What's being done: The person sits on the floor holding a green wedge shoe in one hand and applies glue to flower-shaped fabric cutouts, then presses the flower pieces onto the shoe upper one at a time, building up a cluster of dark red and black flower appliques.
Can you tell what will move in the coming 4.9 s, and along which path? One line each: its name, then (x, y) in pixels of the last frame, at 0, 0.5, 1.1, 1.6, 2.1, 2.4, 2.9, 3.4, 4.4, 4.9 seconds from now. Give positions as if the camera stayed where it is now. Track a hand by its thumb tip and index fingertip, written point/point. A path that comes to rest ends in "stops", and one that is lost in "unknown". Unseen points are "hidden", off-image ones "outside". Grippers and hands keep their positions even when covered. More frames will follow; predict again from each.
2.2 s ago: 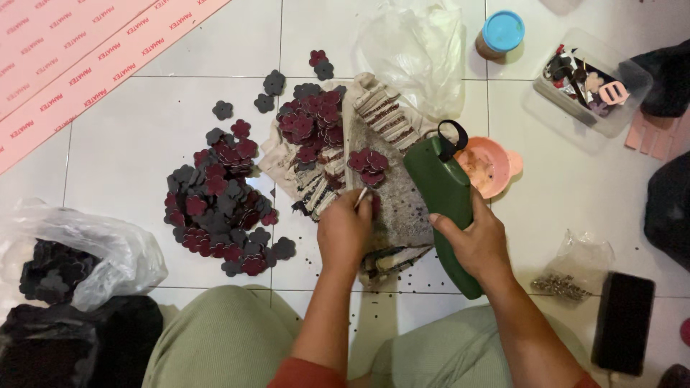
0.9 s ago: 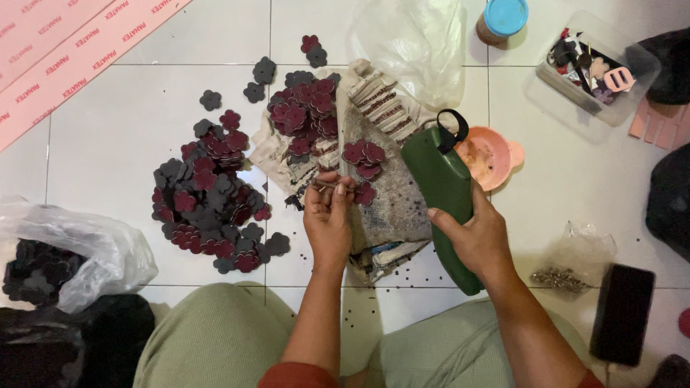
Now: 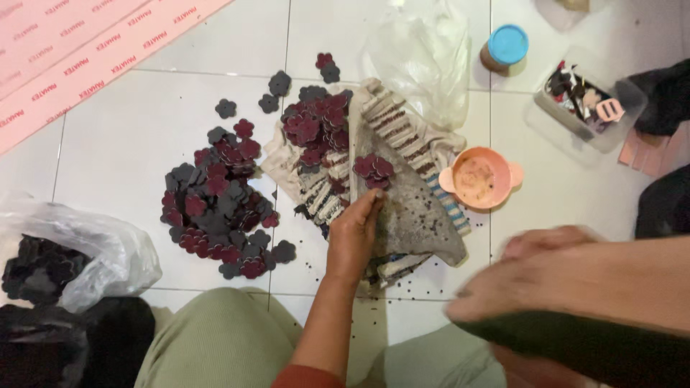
green shoe last: (588, 343) (606, 274) (603, 291) (591, 211) (442, 236) (432, 238) (439, 232) (453, 220) (438, 229) (444, 229)
thin metal hole punch: hidden hidden hidden hidden hidden (350, 193) (334, 196) (350, 205) hidden hidden
maroon and grey flower cutout: hidden hidden hidden hidden hidden (370, 201) (372, 213) (375, 225) (390, 238) (395, 245)
left hand: (380, 204)/(376, 189) (382, 204)/(383, 182) (384, 209)/(388, 186) (386, 206)/(388, 181) (382, 201)/(385, 180) (349, 185)/(351, 174) (350, 188)/(357, 177) (342, 188)/(359, 174) (370, 204)/(387, 198) (363, 202)/(382, 192)
right hand: (494, 276)/(541, 215) (519, 274)/(562, 215) (545, 264)/(553, 194) (525, 267)/(539, 217) (438, 258)/(471, 207) (422, 263)/(445, 205) (431, 253)/(459, 202) (471, 252)/(423, 213) (466, 263)/(416, 234) (472, 264)/(418, 226)

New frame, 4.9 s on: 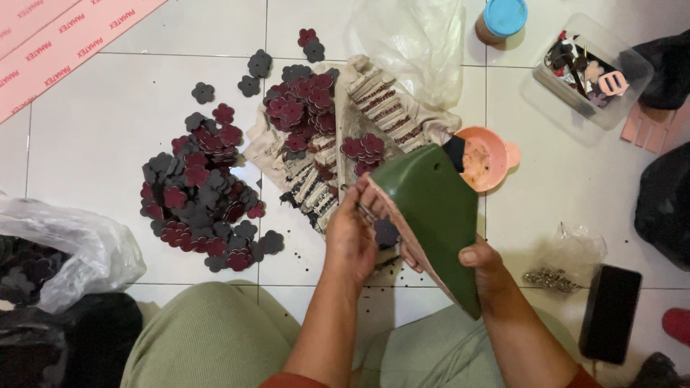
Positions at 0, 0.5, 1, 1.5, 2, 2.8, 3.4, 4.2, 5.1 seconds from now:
green shoe last: (433, 216) (441, 204) (455, 191) (452, 186) (447, 189) (442, 190) (437, 191) (435, 194) (427, 195)
thin metal hole punch: hidden (351, 195) (298, 208) (255, 219) (271, 216) (274, 216) (338, 194) (324, 183) (353, 189)
maroon and grey flower cutout: (385, 232) (395, 210) (367, 170) stops
maroon and grey flower cutout: (271, 242) (271, 242) (271, 242) (271, 242) (292, 225) (285, 215) (363, 196) (359, 197) hidden
left hand: (352, 188)/(372, 177) (378, 201)/(374, 193) (350, 164)/(335, 161) (273, 242)/(255, 226) (285, 224)/(280, 223) (289, 218)/(278, 214) (350, 193)/(348, 190) (338, 181)/(331, 174) (358, 196)/(362, 187)
right hand: (462, 252)/(407, 212) (466, 233)/(414, 198) (477, 216)/(420, 169) (471, 205)/(424, 163) (466, 206)/(421, 170) (460, 205)/(419, 173) (457, 207)/(418, 177) (455, 206)/(414, 183) (444, 211)/(411, 191)

